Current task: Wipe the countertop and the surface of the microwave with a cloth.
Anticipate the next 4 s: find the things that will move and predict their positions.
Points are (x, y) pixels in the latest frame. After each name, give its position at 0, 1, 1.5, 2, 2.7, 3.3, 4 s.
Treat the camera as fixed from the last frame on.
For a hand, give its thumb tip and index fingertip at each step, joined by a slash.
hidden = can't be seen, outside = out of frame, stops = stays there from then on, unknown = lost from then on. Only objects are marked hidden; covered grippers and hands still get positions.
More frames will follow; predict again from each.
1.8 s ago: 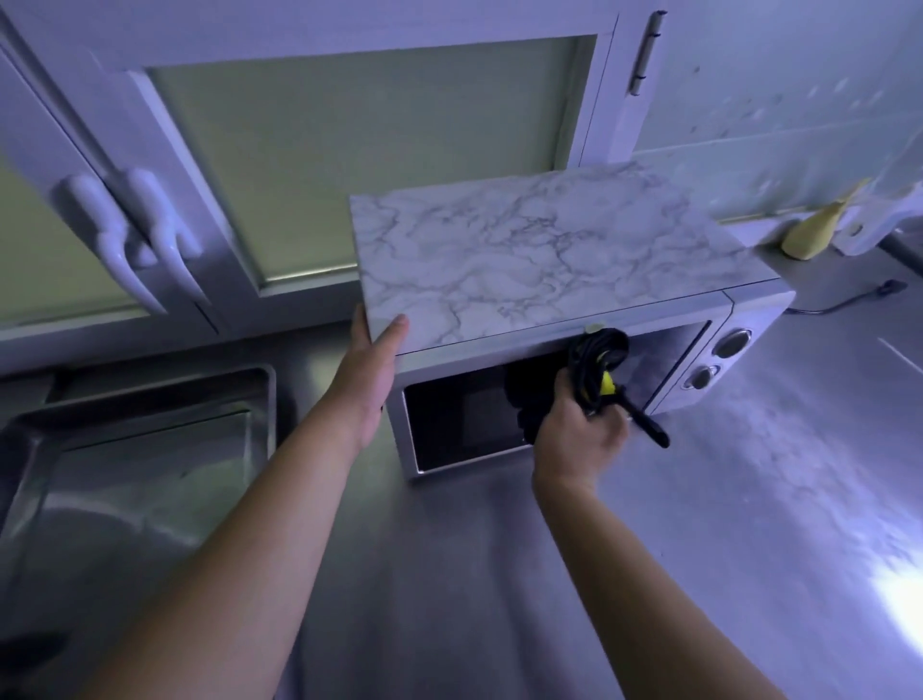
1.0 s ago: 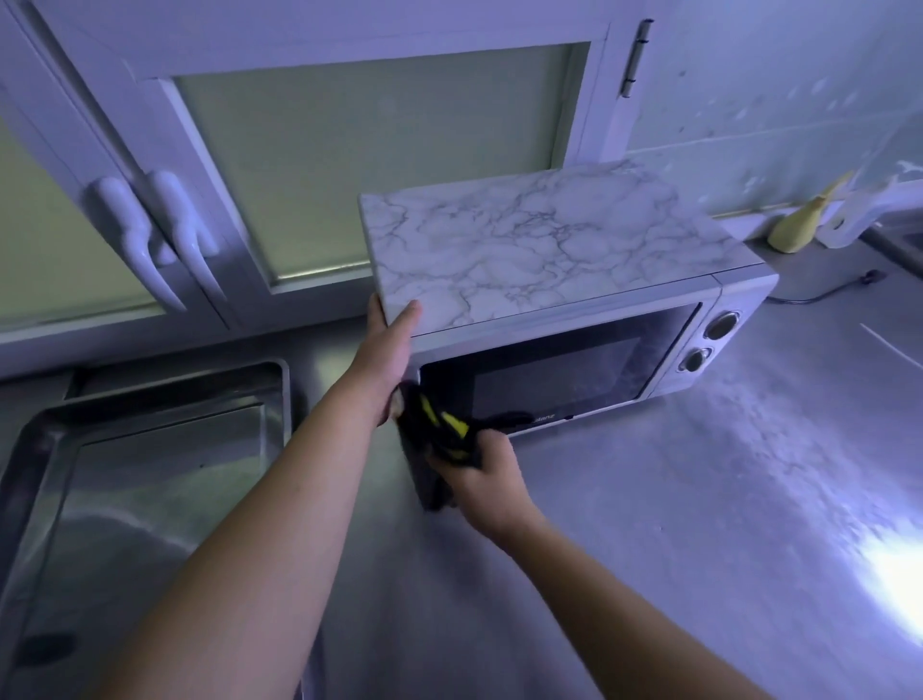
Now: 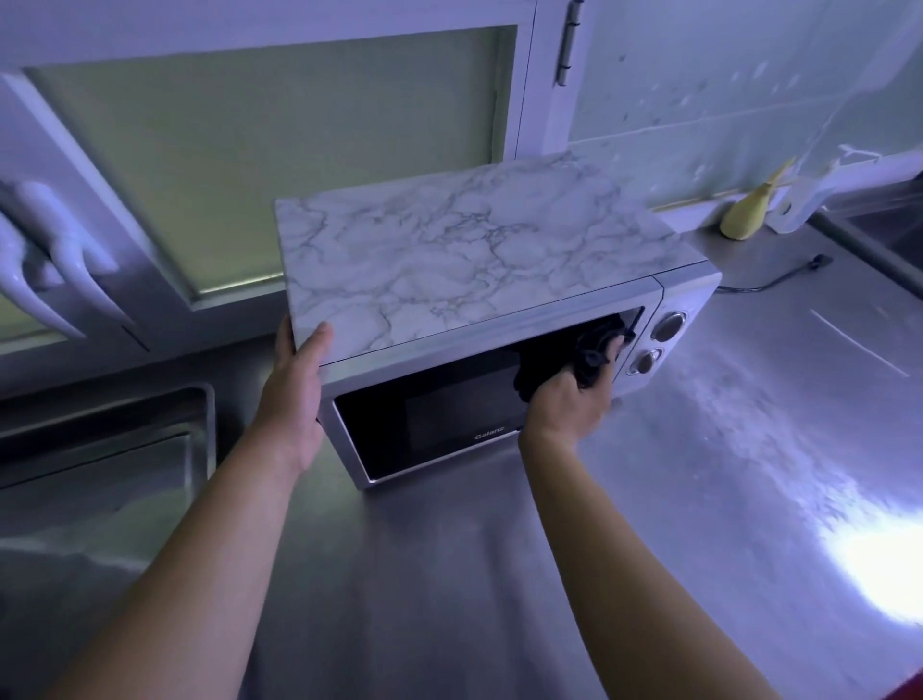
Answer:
dark gray folded cloth: (588, 358) (341, 487) (568, 468) (576, 376) (365, 482) (607, 403) (539, 421)
left hand: (333, 326)/(322, 299) (327, 327)/(310, 307) (310, 331)/(293, 310) (332, 326)/(323, 301) (327, 329)/(314, 310) stops
right hand: (567, 381)/(617, 339) (340, 505)/(345, 440) (565, 464)/(562, 439) (553, 382)/(586, 364) (353, 486)/(341, 489) (600, 419)/(595, 404) (528, 445)/(532, 426)

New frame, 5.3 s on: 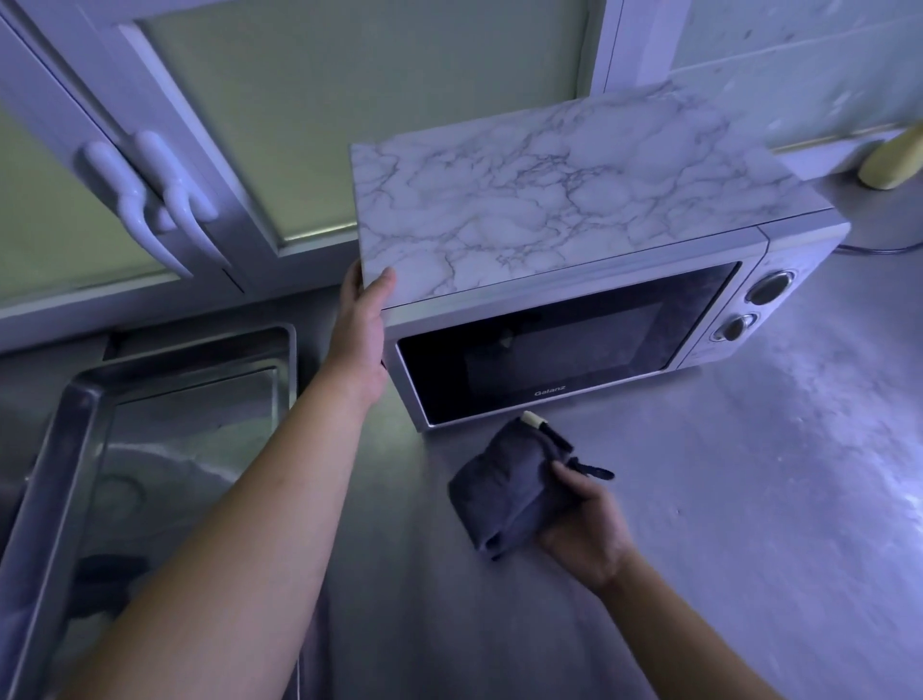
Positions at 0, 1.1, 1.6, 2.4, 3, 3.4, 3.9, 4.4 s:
dark gray folded cloth: (512, 486) (528, 420) (419, 467) (557, 614) (666, 604) (562, 487) (445, 388) (543, 399)
left hand: (396, 271)/(387, 253) (405, 269)/(396, 250) (408, 269)/(393, 252) (530, 576)/(545, 519) (659, 584)/(642, 554) (517, 463)/(541, 447) (479, 372)/(424, 384) (539, 385)/(526, 378)
right hand: (541, 470)/(518, 461) (552, 399)/(527, 402) (441, 454)/(417, 453) (600, 581)/(563, 516) (715, 488)/(698, 411) (645, 275)/(623, 234) (569, 232)/(553, 188) (562, 232)/(550, 184)

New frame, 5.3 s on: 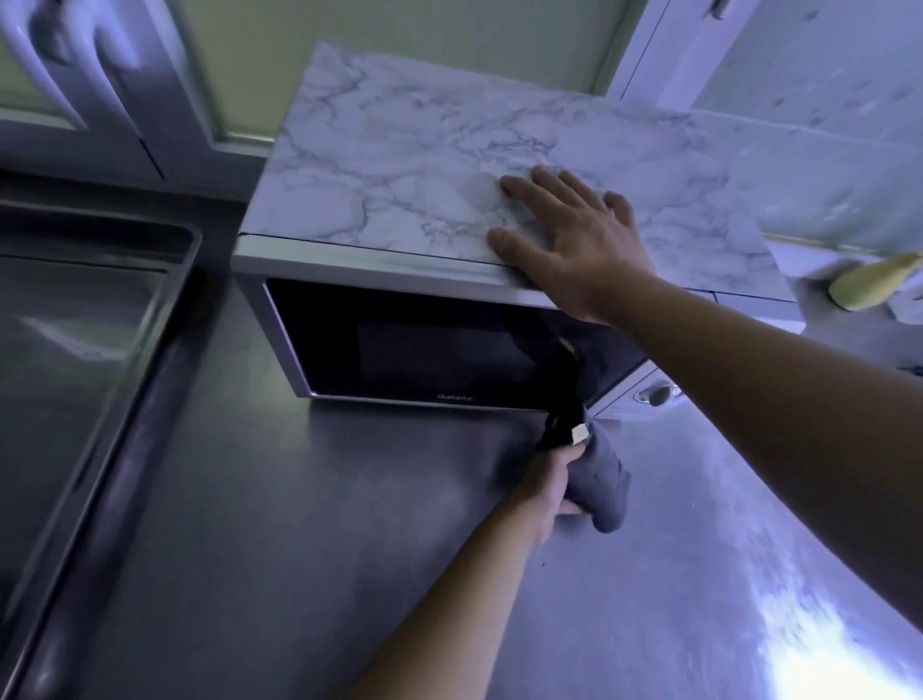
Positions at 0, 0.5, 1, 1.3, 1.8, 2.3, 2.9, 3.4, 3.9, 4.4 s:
dark gray folded cloth: (591, 469) (296, 386) (359, 406) (445, 420) (591, 426) (531, 432) (423, 522) (577, 569) (662, 621) (689, 583)
left hand: (586, 435)/(598, 436) (328, 408)/(264, 372) (376, 395)/(354, 391) (452, 407)/(433, 405) (561, 412)/(571, 409) (509, 424)/(533, 413) (460, 543)/(450, 515) (631, 574)/(631, 587) (574, 553)/(575, 540) (482, 347)/(419, 353)
right hand: (497, 228)/(509, 175) (494, 230)/(506, 176) (496, 225)/(509, 171) (495, 228)/(507, 175) (491, 226)/(505, 174) (492, 231)/(505, 190) (540, 410)/(541, 377) (672, 641)/(652, 596) (765, 695)/(753, 652) (802, 470)/(798, 445)

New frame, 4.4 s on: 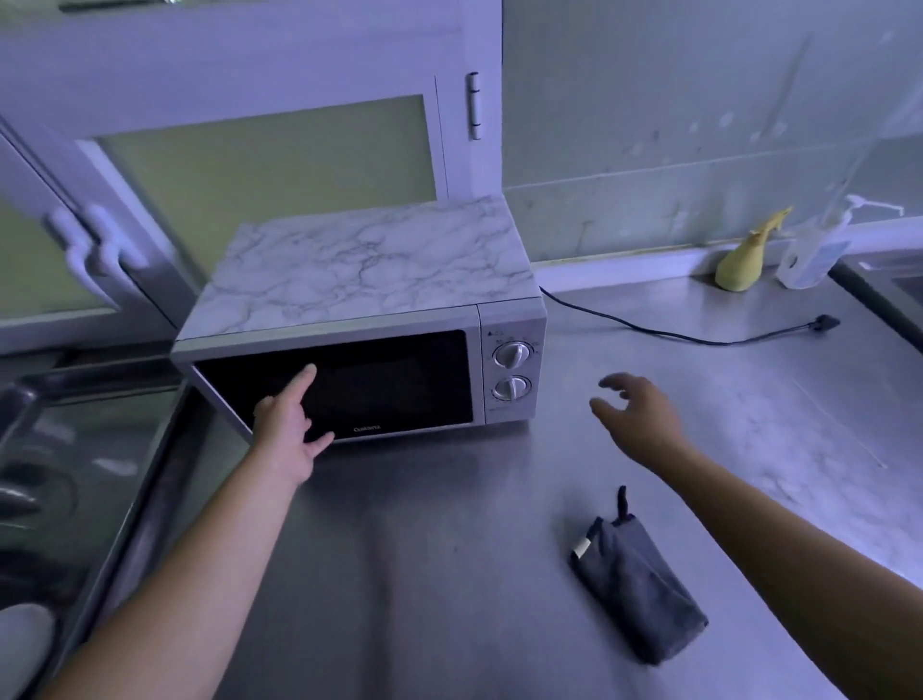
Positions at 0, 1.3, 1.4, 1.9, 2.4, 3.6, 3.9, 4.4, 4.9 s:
dark gray folded cloth: (637, 587) (637, 587) (637, 587) (637, 587) (637, 587) (637, 587) (637, 587) (622, 561) (611, 565)
microwave with marble-pattern top: (368, 310) (387, 300) (384, 304) (374, 336) (372, 384) (336, 423) (331, 388) stops
left hand: (315, 364)/(298, 383) (314, 301)/(267, 350) (311, 304)/(265, 349) (281, 323)/(270, 330) (246, 332)/(235, 332) (159, 519)/(157, 480) (157, 453)/(163, 416) (275, 506)/(304, 494) (447, 625)/(464, 612)
right hand: (592, 401)/(600, 386) (452, 201)/(474, 198) (453, 204)/(475, 204) (493, 255)/(527, 242) (507, 346)/(544, 338) (441, 461)/(490, 428) (412, 419)/(448, 393) (608, 540)/(650, 527) (611, 563)/(619, 548)

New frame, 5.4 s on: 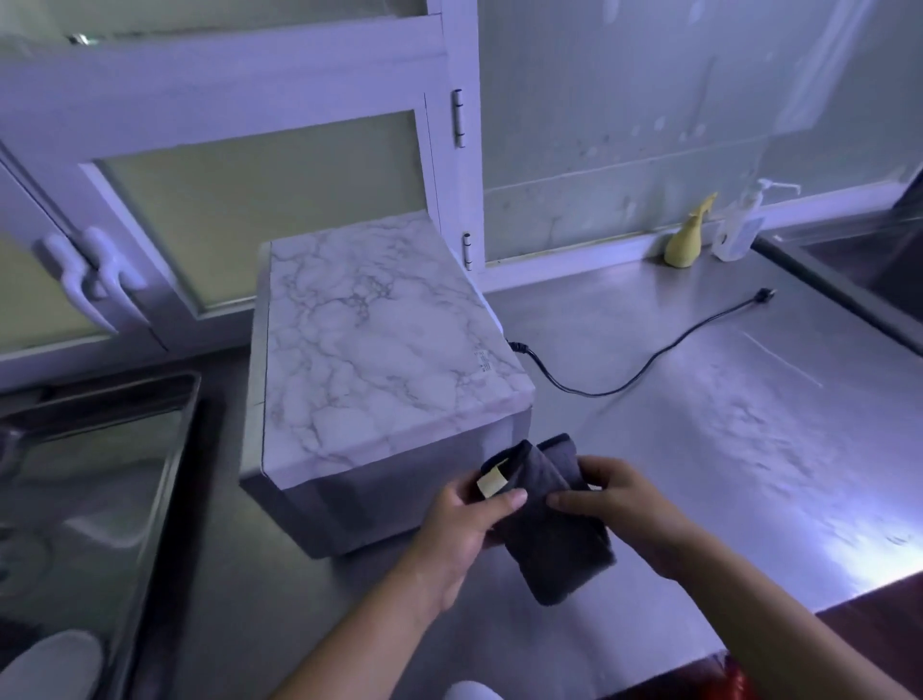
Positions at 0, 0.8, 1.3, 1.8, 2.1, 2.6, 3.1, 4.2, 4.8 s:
dark gray folded cloth: (548, 520) (459, 584) (529, 415) (508, 422) (496, 440) (503, 492) (514, 496) (495, 484) (515, 503)
left hand: (529, 500)/(525, 482) (436, 572)/(449, 560) (395, 363)/(386, 330) (399, 361)/(395, 330) (394, 363)/(390, 330) (401, 360)/(395, 328) (403, 360)/(397, 333) (398, 362)/(391, 331) (403, 356)/(394, 327)
right hand: (549, 504)/(542, 480) (418, 585)/(421, 563) (482, 453)/(507, 409) (464, 423)/(496, 378) (460, 441)/(498, 407) (495, 481)/(528, 469) (515, 449)/(507, 453) (461, 469)/(508, 464) (532, 468)/(513, 469)

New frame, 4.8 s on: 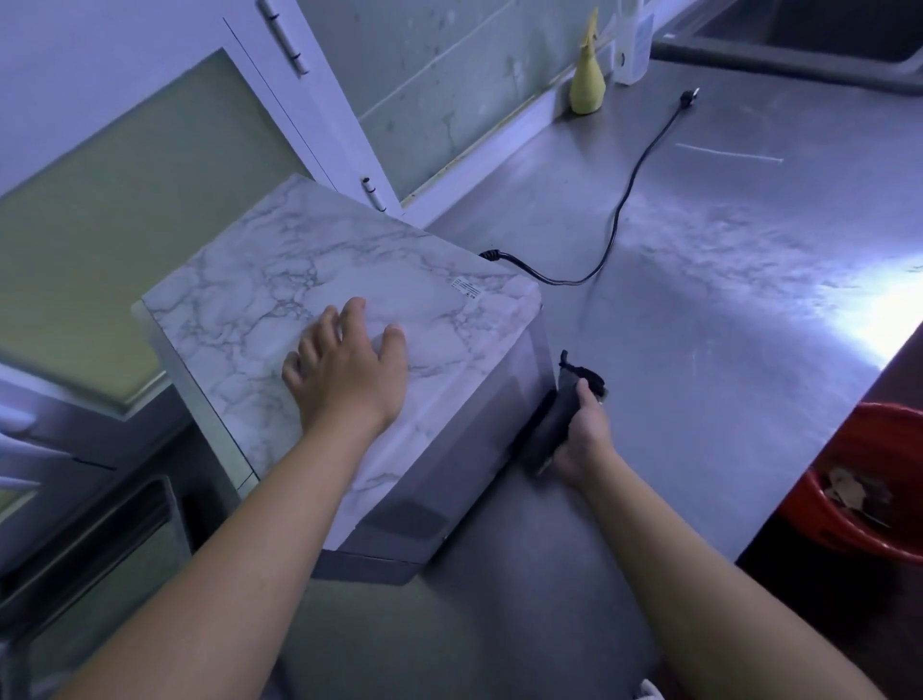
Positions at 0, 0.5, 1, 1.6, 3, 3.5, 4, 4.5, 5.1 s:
dark gray folded cloth: (560, 416) (501, 362) (463, 399) (522, 441) (500, 470) (517, 437) (405, 499) (479, 499) (511, 485)
left hand: (387, 327)/(357, 302) (371, 352)/(354, 312) (346, 382)/(330, 334) (346, 382)/(332, 333) (330, 385)/(324, 339) (336, 382)/(335, 338) (332, 383)/(329, 340) (331, 382)/(329, 340) (338, 383)/(336, 339)
right hand: (573, 373)/(551, 385) (467, 395)/(508, 314) (430, 422)/(460, 361) (502, 440)/(531, 424) (496, 447)/(505, 447) (507, 454)/(529, 406) (357, 548)/(371, 482) (452, 488)/(493, 473) (571, 437)/(514, 424)

